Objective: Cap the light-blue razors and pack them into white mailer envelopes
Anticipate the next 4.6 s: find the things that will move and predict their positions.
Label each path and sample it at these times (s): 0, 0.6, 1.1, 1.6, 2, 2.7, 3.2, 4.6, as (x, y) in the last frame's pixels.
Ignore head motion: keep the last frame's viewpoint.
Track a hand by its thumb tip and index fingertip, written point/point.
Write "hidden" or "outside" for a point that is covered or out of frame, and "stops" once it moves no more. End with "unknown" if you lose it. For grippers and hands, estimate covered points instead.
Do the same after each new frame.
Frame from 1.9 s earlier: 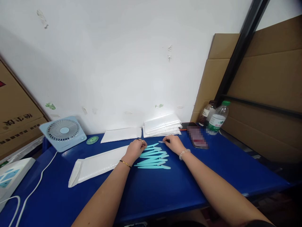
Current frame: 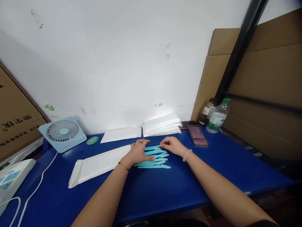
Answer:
white bubble mailer: (100, 164) (100, 164) (97, 171) (127, 177) (125, 165) (127, 162) (124, 163) (131, 157)
bunch of light-blue razors: (155, 158) (156, 158) (167, 139) (169, 141) (160, 150) (159, 146) (169, 140) (161, 143)
left hand: (153, 157)/(151, 143) (154, 163)/(154, 158) (132, 151)/(120, 135) (139, 183)/(134, 184) (141, 178)/(136, 146) (142, 165)/(144, 145) (156, 156)/(145, 132) (144, 159)/(144, 139)
right hand: (160, 146)/(160, 145) (160, 161)/(156, 156) (160, 141)/(161, 142) (162, 144)/(161, 144) (161, 156)/(165, 155) (169, 142)/(166, 141) (162, 139)/(162, 141) (170, 142)/(170, 140)

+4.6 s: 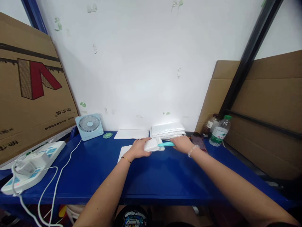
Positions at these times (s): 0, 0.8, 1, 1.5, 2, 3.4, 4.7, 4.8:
white bubble mailer: (141, 149) (152, 143) (151, 147) (151, 141) hidden (163, 124) stops
white bubble mailer: (132, 134) (132, 134) (132, 134) (132, 134) (132, 134) (139, 141) (116, 154) (116, 153)
bunch of light-blue razors: (166, 144) (154, 127) hidden hidden hidden hidden hidden hidden
left hand: (151, 154)/(152, 139) (158, 144)/(154, 126) (152, 145)/(157, 133) (152, 137)/(152, 131) (124, 137)/(124, 137) (135, 131)/(132, 129) (140, 138)/(138, 138) (148, 140)/(146, 140)
right hand: (174, 145)/(173, 143) (165, 126)/(153, 122) (157, 127)/(157, 126) (153, 127)/(159, 127) unknown

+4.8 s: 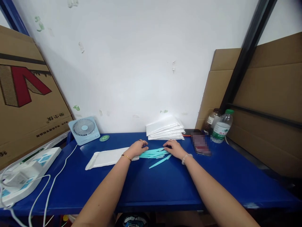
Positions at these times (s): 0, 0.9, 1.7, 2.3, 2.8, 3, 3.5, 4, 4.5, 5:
left hand: (144, 142)/(142, 142) (149, 148)/(149, 145) (147, 149)/(147, 145) (149, 147)/(149, 149) (149, 147)/(149, 146) (153, 147)/(153, 148) (147, 147)/(148, 145) (157, 153)/(156, 155) (149, 150)/(149, 147) (155, 152)/(153, 154)
right hand: (165, 148)/(164, 147) (165, 147)/(165, 147) (165, 150)/(167, 150) (167, 148)/(168, 149) (170, 155)/(170, 155) (167, 151)/(168, 151) (165, 152)/(166, 152) (166, 154)/(168, 154) (164, 152)/(165, 152) (164, 151)/(166, 152)

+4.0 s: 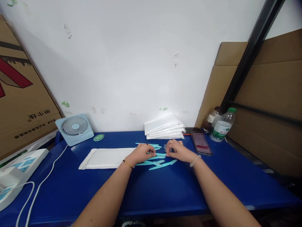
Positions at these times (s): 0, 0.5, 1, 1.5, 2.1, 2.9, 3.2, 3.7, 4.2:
light-blue razor: (162, 165) (162, 165) (162, 165) (162, 165) (162, 165) (162, 165) (162, 165) (159, 160) (151, 147)
left hand: (157, 154)/(155, 155) (148, 150)/(148, 147) (155, 152)/(152, 155) (148, 150)/(148, 144) (156, 155)/(155, 155) (152, 156)/(151, 156) (151, 149)/(149, 151) (152, 148)/(153, 141) (152, 148)/(151, 153)
right hand: (167, 155)/(169, 155) (164, 153)/(165, 152) (165, 152)/(166, 152) (163, 156)/(164, 154) (164, 153)/(166, 153) (158, 159)/(160, 157) (165, 150)/(167, 151) (171, 164)/(173, 162) (170, 148)/(171, 149)

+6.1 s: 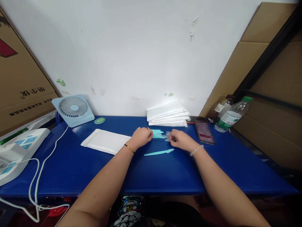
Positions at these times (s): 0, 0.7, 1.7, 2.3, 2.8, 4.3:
light-blue razor: (156, 137) (160, 133) (159, 147) stops
light-blue razor: hidden hidden (155, 134) (159, 130) (162, 133) (159, 145)
clear razor cap: (168, 140) (169, 130) (170, 148) stops
left hand: (151, 135)/(150, 138) (154, 133)/(153, 136) (149, 135)/(148, 134) (156, 134)/(152, 138) (157, 135)/(158, 140) (154, 134)/(153, 135)
right hand: (173, 141)/(172, 142) (171, 130)/(171, 131) (174, 138)/(172, 138) (174, 128)/(173, 127) (170, 132)/(167, 133) (170, 134)/(169, 135)

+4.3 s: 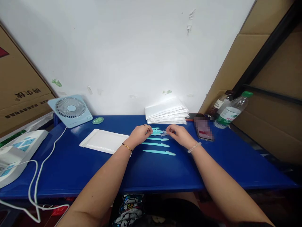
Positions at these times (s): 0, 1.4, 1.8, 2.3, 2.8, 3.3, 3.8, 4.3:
light-blue razor: (155, 133) (157, 140) stops

